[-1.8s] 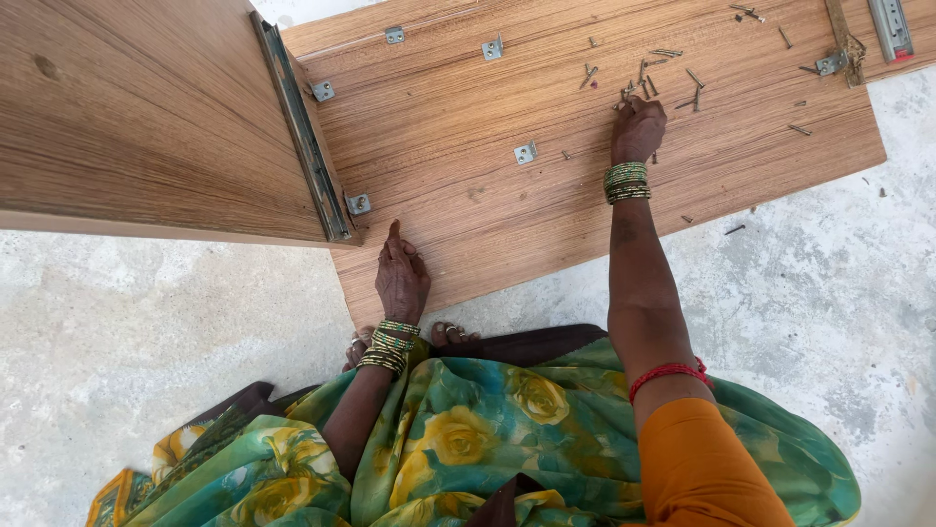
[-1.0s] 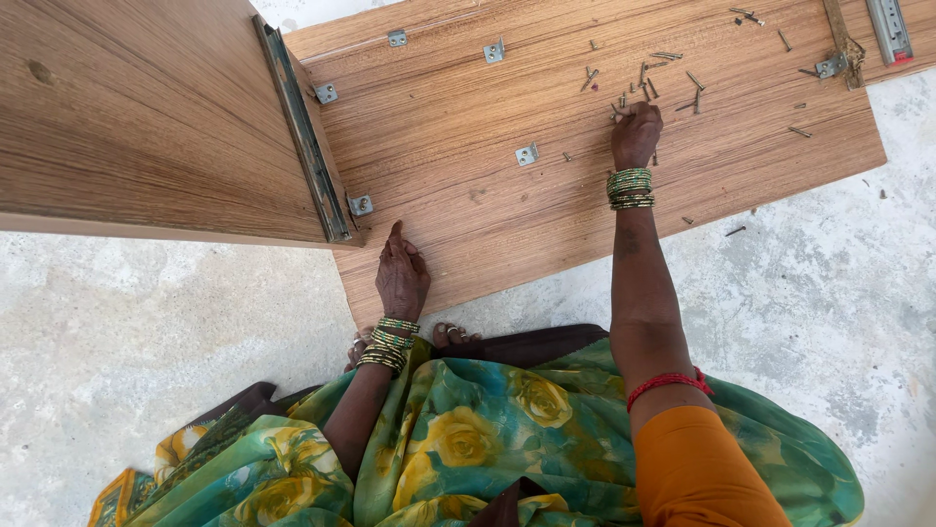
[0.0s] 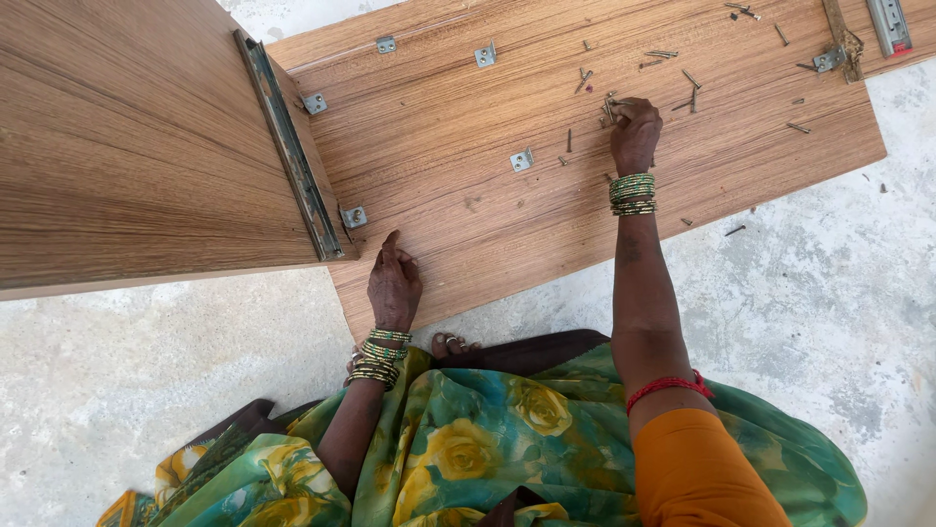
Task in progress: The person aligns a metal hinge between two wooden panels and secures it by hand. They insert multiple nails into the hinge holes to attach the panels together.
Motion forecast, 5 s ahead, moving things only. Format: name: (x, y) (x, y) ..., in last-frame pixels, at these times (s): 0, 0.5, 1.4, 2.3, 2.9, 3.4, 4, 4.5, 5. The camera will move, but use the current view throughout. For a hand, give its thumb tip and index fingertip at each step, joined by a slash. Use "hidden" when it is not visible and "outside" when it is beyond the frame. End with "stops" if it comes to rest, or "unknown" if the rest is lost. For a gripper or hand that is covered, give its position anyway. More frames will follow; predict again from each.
small metal screw: hidden hidden (401, 168) (356, 223) (387, 226) (452, 210) (472, 207) (461, 201) (461, 201)
left hand: (408, 262)/(394, 230) (407, 263)/(396, 233) (396, 265)/(365, 233) (393, 263)/(359, 237) (391, 264)/(346, 234) (406, 259)/(377, 227) (433, 255)/(419, 222) (439, 244)/(425, 212) (441, 243)/(430, 209)
right hand: (626, 113)/(616, 112) (596, 84)/(591, 71) (413, 188)/(403, 179) (380, 236)/(360, 225) (393, 230)/(388, 224) (459, 215)/(450, 208) (477, 211)/(474, 197) (483, 221)/(476, 211) (530, 167)/(533, 161)

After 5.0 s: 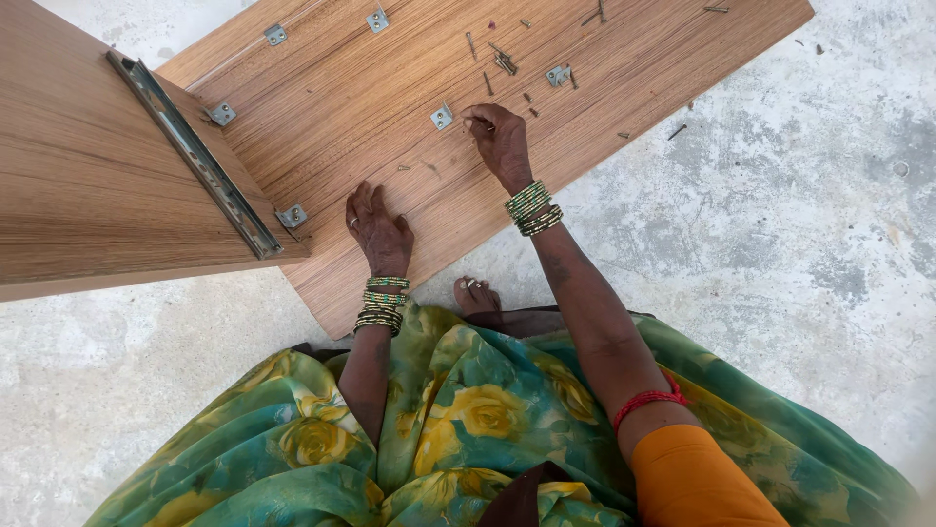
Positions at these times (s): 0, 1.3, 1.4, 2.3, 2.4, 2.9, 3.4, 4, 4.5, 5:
short metal nail: (467, 117) (316, 216) (306, 219) stops
left hand: (399, 221)/(378, 189) (354, 248)/(328, 228) (352, 247)/(321, 229) (351, 249)/(326, 231) (351, 250)/(326, 230) (352, 250)/(326, 232) (358, 247)/(309, 230) stops
right hand: (465, 123)/(466, 116) (323, 215)/(317, 212) (314, 216)/(306, 214) (310, 216)/(300, 214) (311, 215)/(301, 214) (310, 216)/(301, 213) (304, 219)/(298, 211) (306, 219)/(299, 214) (307, 217)/(298, 215) (311, 211)/(306, 214)

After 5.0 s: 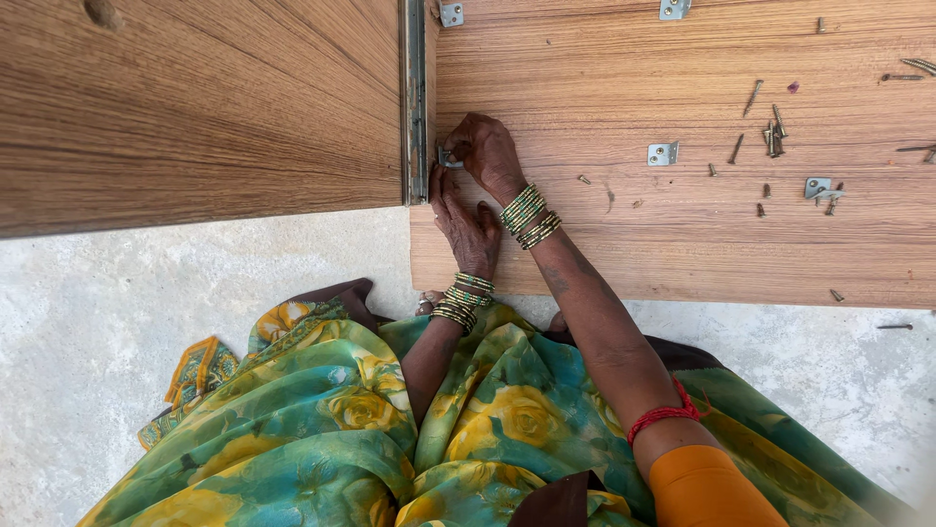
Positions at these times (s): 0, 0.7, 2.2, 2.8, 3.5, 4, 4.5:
left hand: (482, 208)/(445, 169) (481, 203)/(443, 170) (463, 217)/(437, 202) (439, 187)/(427, 184) (435, 188)/(432, 190) (439, 186)/(435, 188) (439, 183)/(430, 181)

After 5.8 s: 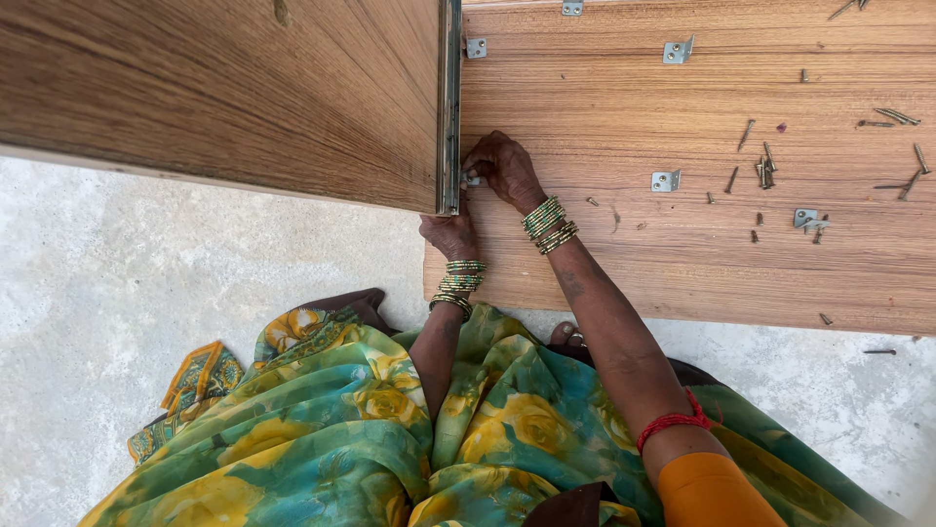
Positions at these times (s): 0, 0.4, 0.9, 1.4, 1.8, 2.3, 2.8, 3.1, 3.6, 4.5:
left hand: (462, 187)/(450, 195) (461, 185)/(451, 195) (473, 225)/(430, 209) (494, 213)/(484, 207) (491, 215)/(478, 198) (492, 221)/(472, 192) (494, 222)/(478, 199) (495, 223)/(482, 201) (492, 226)/(479, 205) (450, 217)/(403, 157)
right hand: (474, 173)/(467, 166) (469, 177)/(468, 169) (472, 173)/(473, 168) (472, 171)/(472, 164) (473, 169)/(468, 159) (470, 175)/(469, 166) (482, 164)/(470, 160) (477, 165)/(468, 152) (478, 168)/(469, 152) (515, 187)/(510, 171)

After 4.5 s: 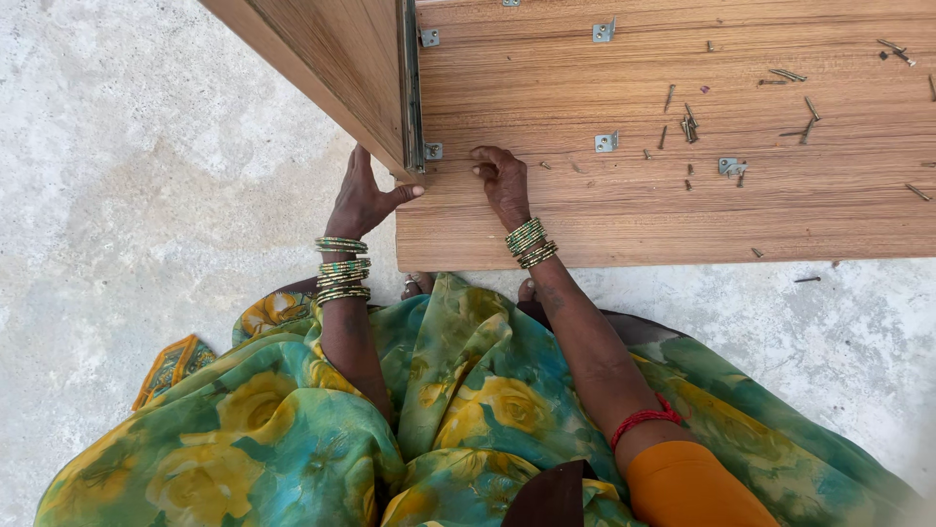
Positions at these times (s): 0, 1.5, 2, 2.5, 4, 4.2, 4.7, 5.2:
left hand: (422, 191)/(375, 137) (415, 150)/(397, 143) (412, 149)/(395, 149) (480, 231)/(453, 194) (442, 195)/(424, 195) (446, 196)/(428, 195) (438, 188)/(414, 184) (427, 192)/(415, 192)
right hand: (482, 167)/(476, 152) (444, 163)/(446, 158) (450, 144)/(448, 149) (446, 161)/(441, 156) (450, 164)/(443, 154) (448, 161)/(442, 152) (441, 158)/(436, 156) (438, 160)/(434, 154)

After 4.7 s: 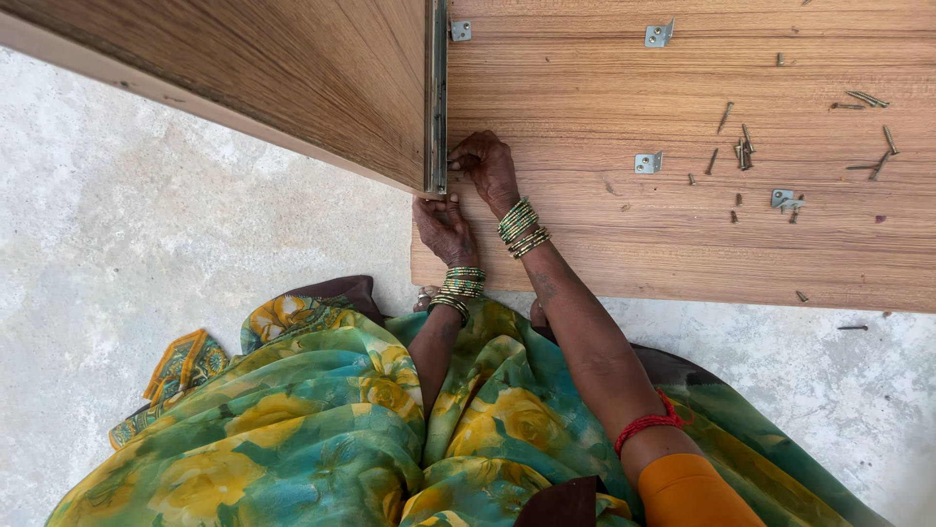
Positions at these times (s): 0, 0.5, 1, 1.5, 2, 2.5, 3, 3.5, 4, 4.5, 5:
left hand: (453, 192)/(427, 186) (441, 195)/(428, 194) (443, 194)/(430, 193) (445, 194)/(439, 201) (442, 193)/(433, 195) (448, 196)/(436, 196) (448, 207)/(417, 188) (445, 204)/(404, 183) (451, 205)/(398, 179) (525, 235)/(515, 205) (590, 243)/(600, 210)
right hand: (457, 158)/(452, 157) (454, 160)/(450, 155) (452, 160)/(450, 152) (459, 153)/(452, 152) (459, 157)/(450, 154) (460, 163)/(451, 155) (462, 167)/(455, 145) (517, 144)/(488, 131) (513, 154)/(487, 146) (587, 154)/(571, 145) (645, 167)/(634, 162)

